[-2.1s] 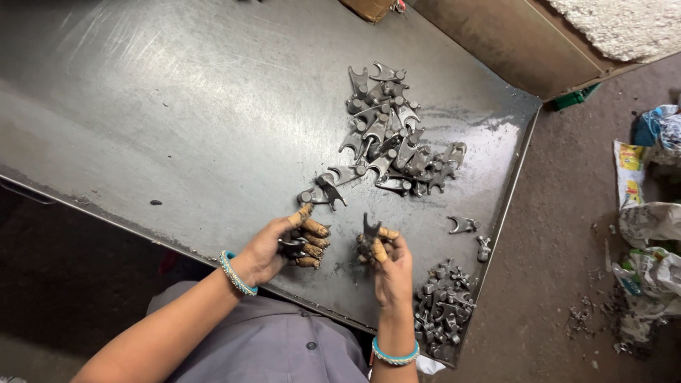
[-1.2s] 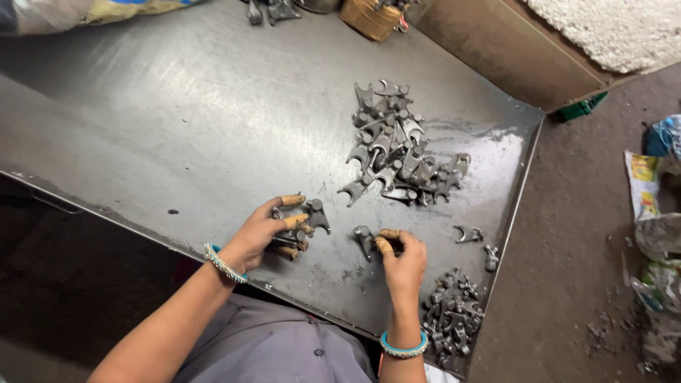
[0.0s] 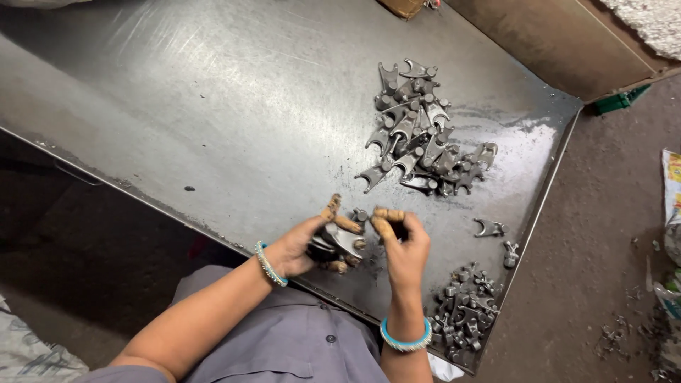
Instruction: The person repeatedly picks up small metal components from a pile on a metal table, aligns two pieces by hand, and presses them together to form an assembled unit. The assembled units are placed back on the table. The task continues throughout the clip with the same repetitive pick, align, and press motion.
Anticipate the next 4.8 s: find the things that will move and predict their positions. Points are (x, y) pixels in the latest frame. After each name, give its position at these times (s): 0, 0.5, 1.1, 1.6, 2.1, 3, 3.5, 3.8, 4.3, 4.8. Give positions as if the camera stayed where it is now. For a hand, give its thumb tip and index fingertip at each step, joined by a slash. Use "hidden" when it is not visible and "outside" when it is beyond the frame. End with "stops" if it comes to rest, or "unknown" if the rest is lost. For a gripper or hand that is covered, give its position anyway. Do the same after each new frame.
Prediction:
stack of metal shift forks: (333, 245) (303, 218) (317, 231) (328, 232) (346, 244) (11, 38) outside stops
metal shift fork: (344, 239) (313, 214) (326, 226) (338, 228) hidden hidden hidden hidden hidden hidden
metal shift fork: (359, 218) (373, 233) (382, 245) (388, 236) (375, 231) hidden hidden hidden hidden hidden
pile of metal shift forks: (424, 135) (424, 135) (424, 135) (424, 135) (424, 135) (424, 135) (410, 116) (414, 122) (421, 144) (414, 161)
metal shift fork: hidden hidden hidden hidden hidden hidden hidden hidden (368, 191) (376, 222)
left hand: (331, 207)/(355, 224) (295, 182)/(321, 197) (314, 199)/(336, 213) (327, 204)/(346, 215) (349, 216)/(363, 215) (92, 48)/(86, 28) (426, 113)/(420, 78) (453, 134)/(458, 87) (430, 138)/(432, 106) (395, 170)/(396, 150)
right hand: (375, 222)/(381, 213) (379, 235)/(384, 216) (401, 243)/(400, 219) (406, 237)/(403, 230) (380, 233)/(382, 229) (386, 161)/(380, 130) (370, 155)/(364, 123) (374, 156)/(366, 125) (374, 197)/(373, 174) (371, 244)/(398, 228)

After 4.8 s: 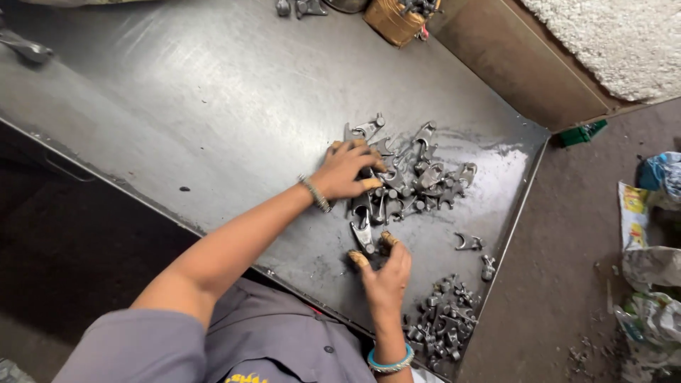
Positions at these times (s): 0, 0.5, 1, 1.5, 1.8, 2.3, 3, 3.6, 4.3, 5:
metal shift fork: (363, 234) (371, 254) (368, 262) (342, 258) (325, 245) (324, 242) (316, 244) hidden hidden hidden
metal shift fork: hidden hidden hidden (375, 212) (375, 211) (364, 226) (376, 256) (325, 108) (293, 18) (293, 18)
left hand: (383, 184)/(385, 166) (346, 237)/(354, 218) (353, 251)/(357, 244) (330, 224)/(348, 233) (328, 225)/(338, 231) (330, 223)/(335, 226) (329, 229)/(334, 230) (335, 96)/(323, 97) (299, 152)/(301, 152) (325, 210)/(327, 210)
right hand: (358, 256)/(384, 241) (364, 266)/(389, 254) (388, 272)/(377, 265) (365, 260)/(373, 252) (368, 225)/(389, 208) (370, 247)/(392, 239) (368, 266)/(397, 260) (377, 214)/(391, 187) (364, 262)/(384, 249) (354, 267)/(375, 251)

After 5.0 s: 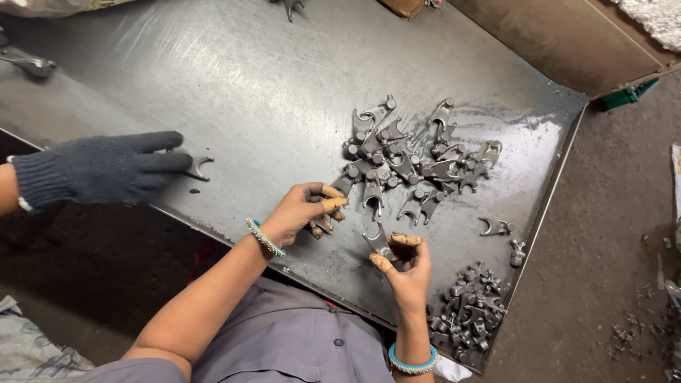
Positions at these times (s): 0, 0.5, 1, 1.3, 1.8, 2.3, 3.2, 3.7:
metal shift fork: (380, 243) (379, 239) (365, 220) (340, 212) (324, 205) (312, 210) hidden hidden
metal shift fork: (196, 167) (196, 167) (196, 167) (196, 167) (196, 167) (196, 167) (196, 167) (202, 143)
left hand: (340, 201)/(342, 201) (345, 212)/(351, 214) (344, 206)/(344, 210) (319, 204)/(322, 203) (303, 195)/(309, 188) (299, 199)/(309, 188) (192, 143)/(192, 111) (209, 144)/(221, 134)
right hand: (374, 257)/(395, 239) (392, 246)/(383, 239) (389, 224)/(378, 218) (345, 228)/(358, 206) (333, 222)/(346, 198) (325, 226)/(340, 201) (339, 212)/(347, 191) (356, 222)/(364, 204)

